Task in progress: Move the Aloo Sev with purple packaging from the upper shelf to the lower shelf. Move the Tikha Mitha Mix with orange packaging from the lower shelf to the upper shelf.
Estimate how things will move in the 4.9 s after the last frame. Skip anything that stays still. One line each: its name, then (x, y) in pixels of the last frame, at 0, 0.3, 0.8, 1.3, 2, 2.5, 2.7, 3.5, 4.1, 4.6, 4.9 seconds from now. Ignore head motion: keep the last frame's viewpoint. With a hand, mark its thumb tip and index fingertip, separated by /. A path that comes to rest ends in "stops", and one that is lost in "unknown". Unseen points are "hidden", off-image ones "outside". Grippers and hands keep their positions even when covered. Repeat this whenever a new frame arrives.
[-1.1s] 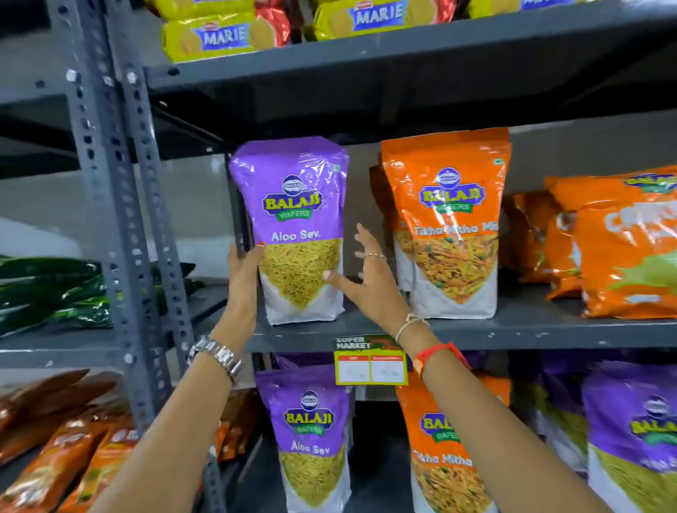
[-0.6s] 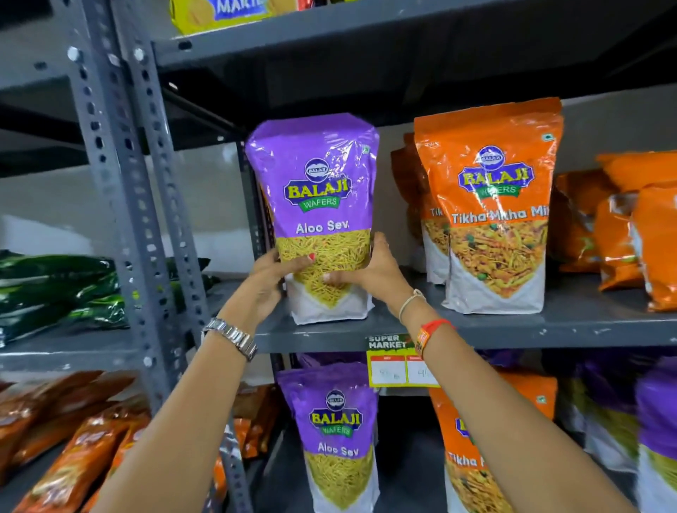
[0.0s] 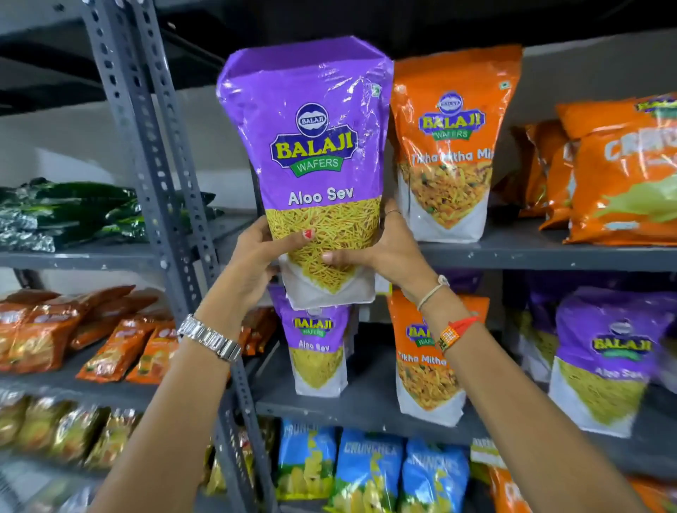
purple Balaji Aloo Sev packet: (315, 178) (338, 280) (353, 354) (354, 360) (522, 399) (538, 371) (537, 369) stops
orange Balaji Tikha Mitha Mix packet: (428, 356) (428, 356) (428, 356) (428, 356) (428, 356) (428, 356) (428, 356) (428, 356) (428, 351) (401, 364) (400, 350)
left hand: (311, 239)/(305, 216) (339, 355)/(318, 315) (360, 410)/(335, 374) (363, 406)/(338, 377) (514, 454)/(487, 412) (524, 413)/(498, 378) (527, 406)/(497, 376) (417, 373)/(404, 364) (421, 391)/(411, 368) (393, 410)/(382, 382) (395, 407)/(379, 378)
right hand: (319, 253)/(358, 206) (346, 365)/(374, 302) (362, 416)/(384, 361) (361, 414)/(381, 361) (524, 476)/(546, 421) (532, 424)/(566, 395) (526, 421)/(564, 389) (459, 419)/(475, 387) (424, 399)/(458, 379) (399, 415)/(430, 383) (406, 422)/(438, 375)

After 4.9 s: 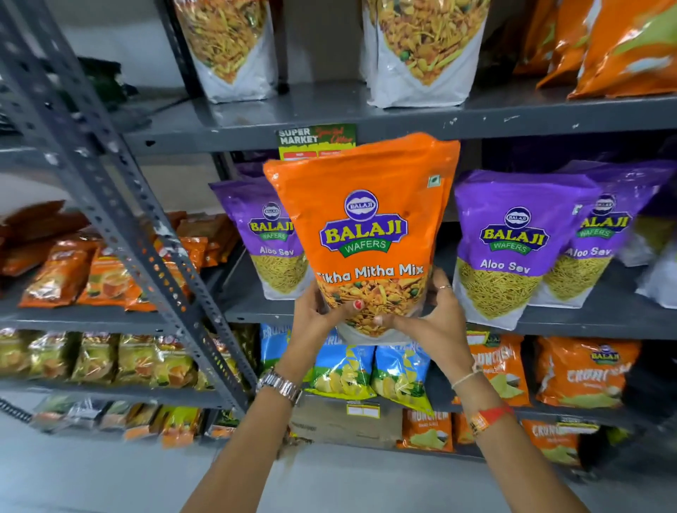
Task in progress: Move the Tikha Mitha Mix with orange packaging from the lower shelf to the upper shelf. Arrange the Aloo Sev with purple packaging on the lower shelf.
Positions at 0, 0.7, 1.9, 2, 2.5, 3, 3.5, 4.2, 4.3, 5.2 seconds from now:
purple Balaji Aloo Sev packet: (511, 250) (511, 250) (511, 250) (511, 250) (511, 250) (504, 252) (492, 254) (415, 238) (416, 238) (423, 237)
orange Balaji Tikha Mitha Mix packet: (366, 243) outside outside outside (252, 89) stops
left hand: (361, 304)/(345, 276) outside (199, 35)/(178, 30) (198, 33)/(177, 30) (349, 227)/(349, 228) (489, 273)/(463, 244) (475, 291)/(454, 259) (403, 277)/(386, 253) (403, 276)/(389, 253) (426, 273)/(405, 256)
right hand: (373, 317)/(409, 267) (200, 7)/outside (230, 52)/(265, 16) (227, 47)/(268, 11) (465, 236)/(478, 226) (506, 299)/(541, 280) (482, 295)/(516, 283) (414, 279)/(445, 265) (415, 279)/(445, 265) (420, 276)/(443, 261)

